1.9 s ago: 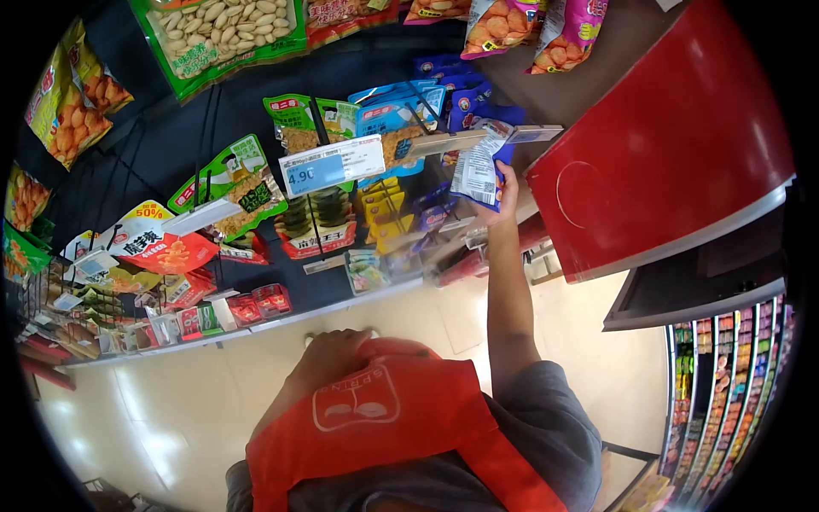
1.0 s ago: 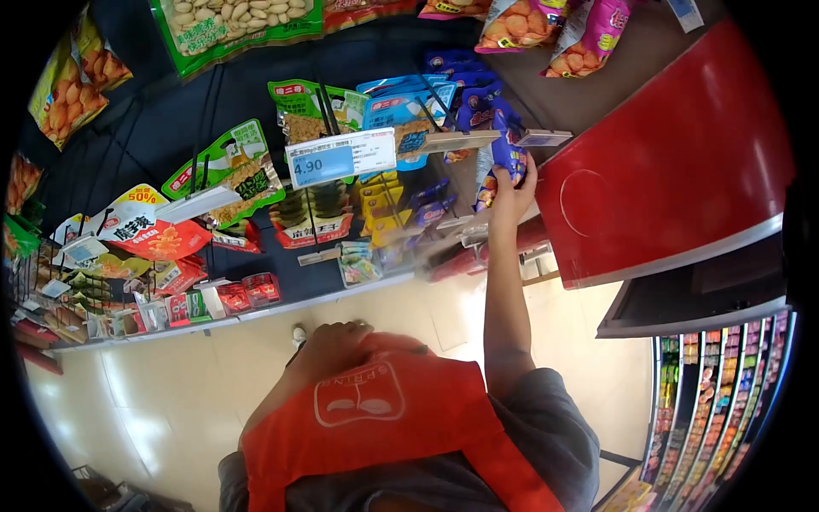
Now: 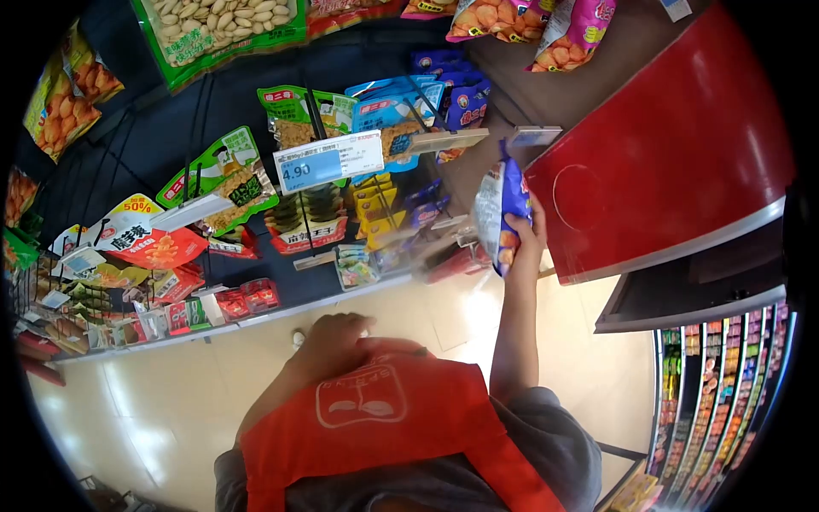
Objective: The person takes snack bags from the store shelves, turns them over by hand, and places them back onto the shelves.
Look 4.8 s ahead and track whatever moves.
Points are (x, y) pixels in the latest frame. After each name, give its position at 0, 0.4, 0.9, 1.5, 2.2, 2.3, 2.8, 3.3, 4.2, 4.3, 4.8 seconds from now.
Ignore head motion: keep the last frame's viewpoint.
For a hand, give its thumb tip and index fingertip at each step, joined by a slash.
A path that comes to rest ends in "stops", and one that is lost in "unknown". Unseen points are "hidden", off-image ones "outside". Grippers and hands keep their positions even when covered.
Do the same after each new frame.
purple snack bag: (503, 211) (418, 267) (390, 263) (390, 246) (390, 245) (388, 246) (398, 295) (381, 277) (488, 154) (484, 154) (483, 140)
left hand: (376, 342)/(370, 323) (412, 267)/(412, 248) (370, 235)/(375, 229) (382, 251)/(374, 232) (383, 253)/(371, 232) (383, 255)/(371, 233) (374, 286)/(402, 289) (368, 285)/(415, 304) (355, 285)/(363, 287) stops
right hand: (513, 215)/(526, 191) (440, 273)/(392, 264) (408, 304)/(404, 271) (407, 319)/(416, 249) (408, 316)/(426, 246) (407, 317)/(425, 248) (467, 225)/(454, 199) (440, 248)/(435, 235) (518, 146)/(516, 145) (522, 146)/(519, 143) (526, 135)/(530, 131)

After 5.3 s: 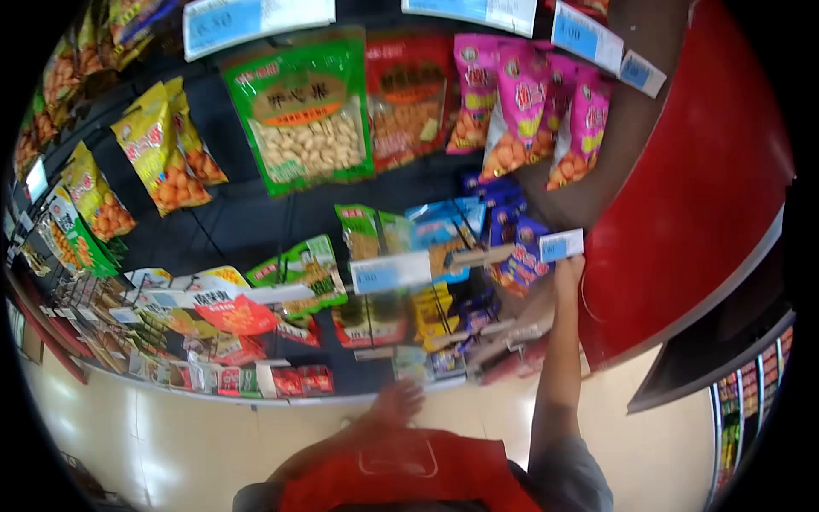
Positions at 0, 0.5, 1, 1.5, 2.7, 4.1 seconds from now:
light blue peanut bag: (442, 246) (442, 246) (442, 246) (442, 246) (441, 251) (457, 293)
left hand: (405, 382)/(410, 385) (410, 382)/(415, 383) (413, 380)/(421, 382) (416, 378)/(422, 382) (405, 380)/(409, 384) (407, 323)/(411, 321)
right hand: (554, 246)/(556, 238) (551, 249)/(555, 239) (553, 247)/(552, 241) (551, 246)/(555, 237) (456, 287)/(467, 273) (478, 326)/(478, 309)

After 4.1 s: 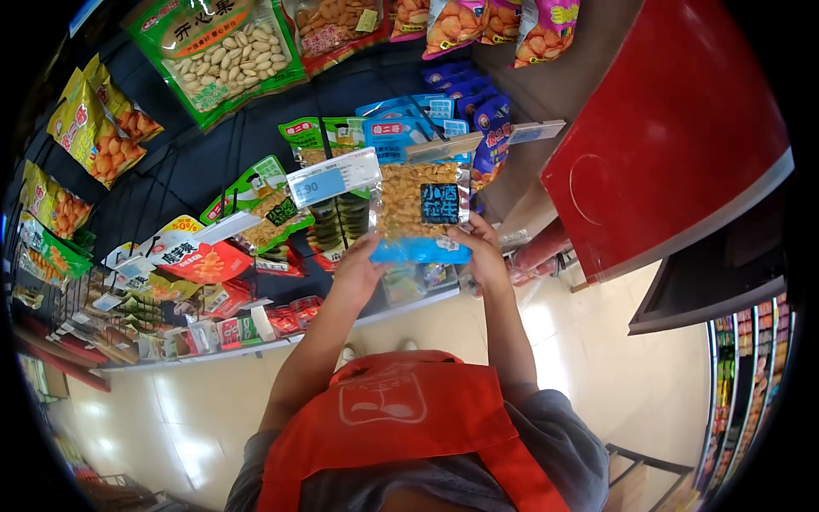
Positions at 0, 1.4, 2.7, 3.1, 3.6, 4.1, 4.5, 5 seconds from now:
light blue peanut bag: (420, 195) (425, 201) (429, 205) stops
left hand: (372, 236)/(377, 233) (379, 244)/(388, 240) (384, 248)/(391, 248) (386, 249)/(393, 248) (386, 249)/(393, 249) (386, 249)/(394, 249) (387, 249)/(394, 249) (451, 311)/(454, 259)
right hand: (452, 231)/(450, 211) (460, 238)/(458, 219) (464, 241)/(470, 233) (464, 240)/(468, 232) (464, 240)/(467, 233) (464, 239)/(468, 233) (465, 238)/(467, 232) (471, 228)/(459, 213)

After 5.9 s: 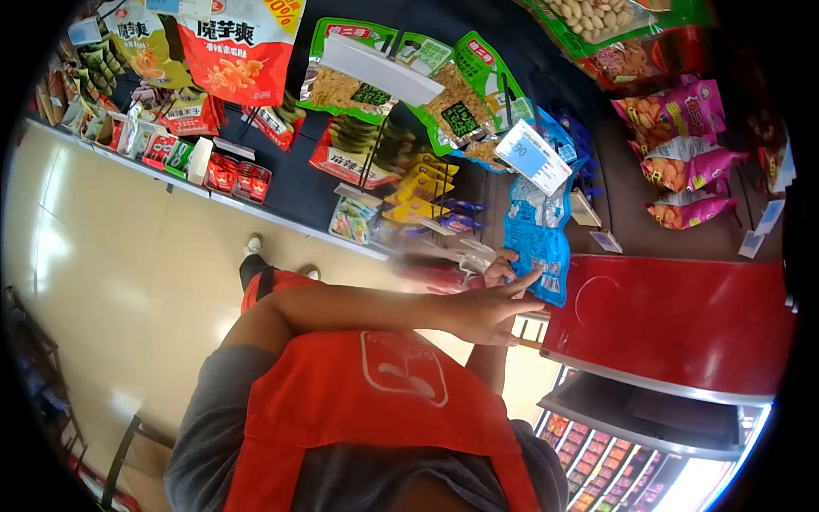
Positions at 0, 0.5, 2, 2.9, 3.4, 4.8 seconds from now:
light blue peanut bag: (539, 228) (534, 225) (506, 168) (517, 122) stops
green peanut bag: (351, 74) (351, 74) (351, 74) (351, 74) (353, 77) (369, 124)
left hand: (511, 345)/(543, 311) (508, 343)/(528, 314) (402, 284)/(402, 262) (341, 159)/(318, 132) (336, 112)/(335, 104) (336, 125)/(338, 120)
right hand: (523, 256)/(516, 253) (528, 258)/(514, 256) (524, 207)/(532, 201) (480, 237)/(491, 227) (471, 252)/(473, 241) (407, 197)/(399, 192)

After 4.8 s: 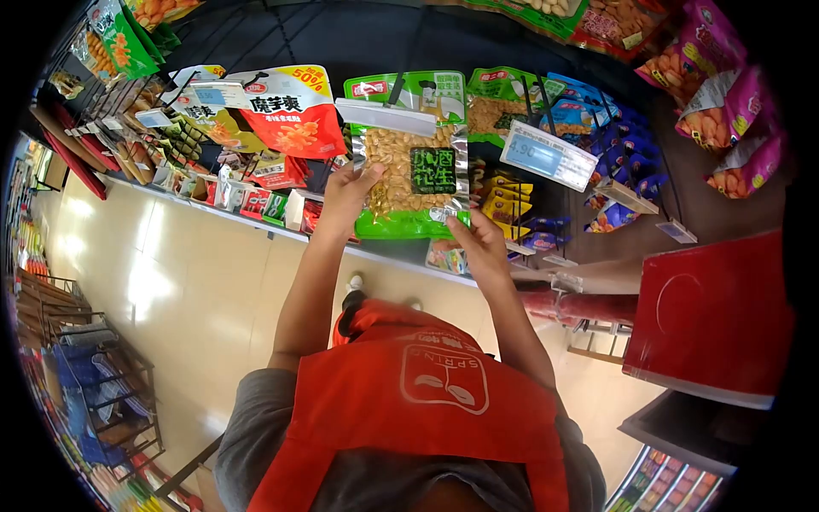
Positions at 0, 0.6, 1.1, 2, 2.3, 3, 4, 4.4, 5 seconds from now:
green peanut bag: (409, 160) (400, 136) (404, 138) (411, 98) stops
left hand: (378, 166)/(382, 161) (378, 153)/(396, 155) (367, 139)/(374, 136) (336, 256)/(335, 264) (321, 315)/(320, 319) (297, 317)/(298, 322) outside outside outside
right hand: (451, 219)/(445, 216) (401, 293)/(404, 217) (423, 280)/(432, 233) (473, 321)/(482, 313) (470, 334)/(475, 329) (429, 368)/(433, 362) (441, 407)/(444, 400) (450, 425)/(454, 419) (438, 403)/(442, 396)

